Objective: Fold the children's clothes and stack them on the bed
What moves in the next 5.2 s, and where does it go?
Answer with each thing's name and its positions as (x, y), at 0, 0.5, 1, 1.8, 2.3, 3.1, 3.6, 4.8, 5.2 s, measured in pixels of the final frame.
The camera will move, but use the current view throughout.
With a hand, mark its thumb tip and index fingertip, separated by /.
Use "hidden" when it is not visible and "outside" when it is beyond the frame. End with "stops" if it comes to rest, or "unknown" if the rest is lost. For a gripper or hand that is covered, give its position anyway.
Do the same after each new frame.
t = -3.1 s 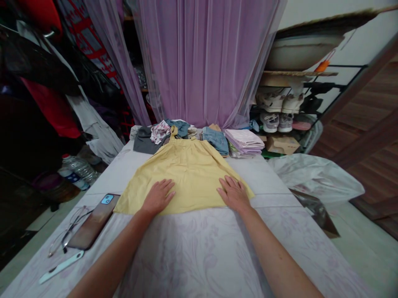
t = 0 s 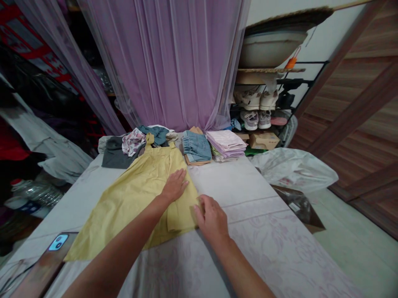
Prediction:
yellow strappy child's dress: (148, 192) (149, 191) (149, 191) (149, 191) (149, 191) (144, 202) (145, 200) (146, 198) (147, 195)
left hand: (186, 181)/(185, 172) (189, 175)/(185, 167) (188, 171)/(186, 165) (188, 193)/(189, 182) (178, 199)/(179, 188) (92, 225)/(88, 217) (91, 228)/(91, 222) (116, 204)/(114, 207) (119, 211)/(118, 212)
right hand: (195, 207)/(196, 202) (201, 215)/(200, 201) (181, 237)/(176, 221) (180, 252)/(172, 227) (180, 258)/(175, 230) (135, 169)/(134, 168) (134, 162)/(132, 160) (148, 187)/(146, 190) (117, 254)/(122, 249)

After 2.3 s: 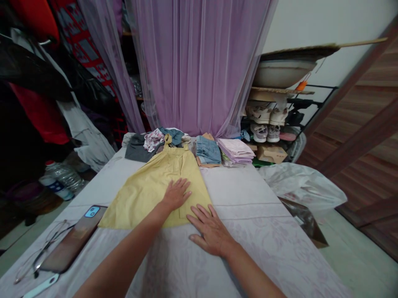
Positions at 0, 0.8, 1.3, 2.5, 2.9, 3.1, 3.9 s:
yellow strappy child's dress: (167, 182) (159, 191) (159, 190) (164, 185) (167, 183) (171, 180) (172, 183)
left hand: (189, 192)/(190, 184) (117, 203)/(113, 196) (117, 205)/(116, 200) (145, 184)/(142, 188) (147, 190)/(144, 192) (163, 202)/(163, 203) (174, 199)/(176, 204)
right hand: (190, 239)/(186, 217) (156, 161)/(154, 161) (153, 156)/(151, 155) (165, 178)/(163, 181) (138, 228)/(141, 226) (153, 232)/(153, 234) (175, 163)/(175, 156)

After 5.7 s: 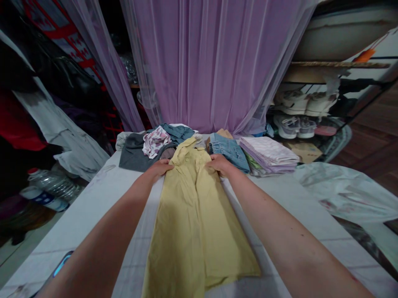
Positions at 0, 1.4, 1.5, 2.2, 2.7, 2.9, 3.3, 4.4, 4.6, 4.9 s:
yellow strappy child's dress: (194, 207) (195, 231) (195, 231) (195, 231) (195, 231) (195, 231) (193, 226) (190, 210) (191, 207) (192, 211)
left hand: (178, 167)/(173, 166) (189, 198)/(190, 184) (189, 204)/(191, 189) (140, 258)/(164, 250) (148, 258)/(168, 248) (170, 265)/(182, 248) (176, 217)/(171, 196) (161, 198)/(161, 191) (161, 198)/(163, 190) (179, 222)/(179, 201)
right hand: (205, 167)/(205, 164) (200, 202)/(198, 186) (202, 207)/(200, 189) (255, 280)/(224, 254) (240, 278)/(224, 269) (220, 242)/(213, 235) (208, 211)/(206, 197) (186, 176)/(186, 177) (184, 169)/(183, 167) (182, 171)/(184, 169)

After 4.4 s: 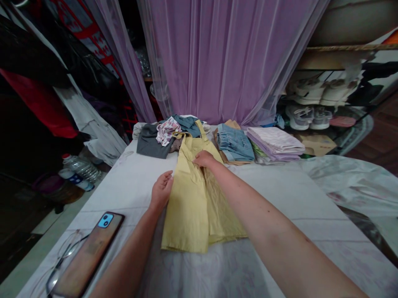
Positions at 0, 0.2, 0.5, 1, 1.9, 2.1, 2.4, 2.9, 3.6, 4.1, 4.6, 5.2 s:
yellow strappy child's dress: (198, 190) (198, 189) (199, 191) (204, 185) (204, 189) (205, 191) (204, 190) (205, 190) (208, 204) stops
left hand: (173, 177)/(173, 173) (173, 178)/(174, 172) (188, 197)/(188, 181) (208, 214)/(206, 193) (205, 206)/(209, 193) (211, 201)/(212, 186) (184, 165)/(182, 158) (186, 161)/(184, 159) (178, 178)/(185, 169) (172, 180)/(182, 175) (198, 198)/(199, 182) (181, 219)/(193, 210)
right hand: (194, 162)/(194, 163) (193, 156)/(191, 154) (191, 158)/(192, 156) (195, 155)/(193, 152) (209, 146)/(206, 141) (209, 149)/(206, 148) (214, 159)/(211, 157) (217, 166)/(214, 162) (233, 173)/(222, 165) (230, 193)/(220, 190) (218, 207)/(211, 193) (234, 231)/(226, 215)

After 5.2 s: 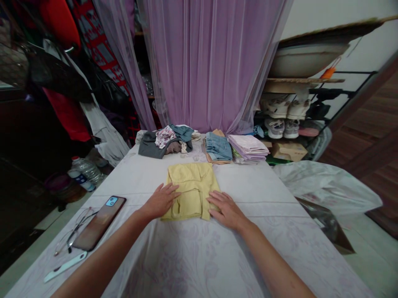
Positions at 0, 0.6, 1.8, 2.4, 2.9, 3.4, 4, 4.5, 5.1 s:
yellow strappy child's dress: (192, 191) (192, 191) (193, 191) (192, 184) (191, 199) (190, 191) (191, 200) (192, 215) (191, 197)
left hand: (170, 202)/(181, 196) (173, 210)/(177, 198) (181, 225)/(185, 205) (180, 218)/(183, 194) (170, 226)/(182, 220) (176, 192)/(174, 193) (174, 212)/(173, 211) (159, 220)/(174, 216) (168, 220)/(172, 208)
right hand: (211, 211)/(206, 200) (213, 220)/(206, 205) (217, 215)/(211, 208) (216, 197)/(214, 199) (220, 215)/(214, 215) (211, 181)/(214, 186) (220, 220)/(212, 197) (217, 223)/(207, 210) (213, 202)/(206, 202)

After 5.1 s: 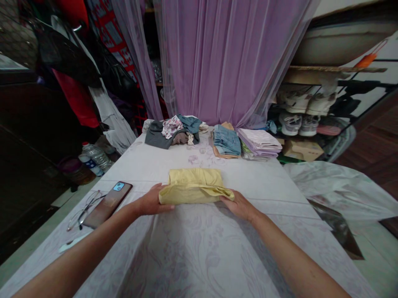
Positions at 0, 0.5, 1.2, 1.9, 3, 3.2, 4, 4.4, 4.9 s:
yellow strappy child's dress: (196, 188) (196, 179) (193, 181) (193, 181) (192, 181) (192, 181) (209, 152) (228, 136) (225, 137)
left hand: (171, 208)/(176, 197) (176, 169)/(177, 173) (191, 177)/(191, 170) (177, 176)/(176, 168) (170, 177)/(165, 170) (174, 172)/(169, 167) (165, 161)/(163, 160) (166, 165)/(164, 162) (167, 165)/(166, 164)

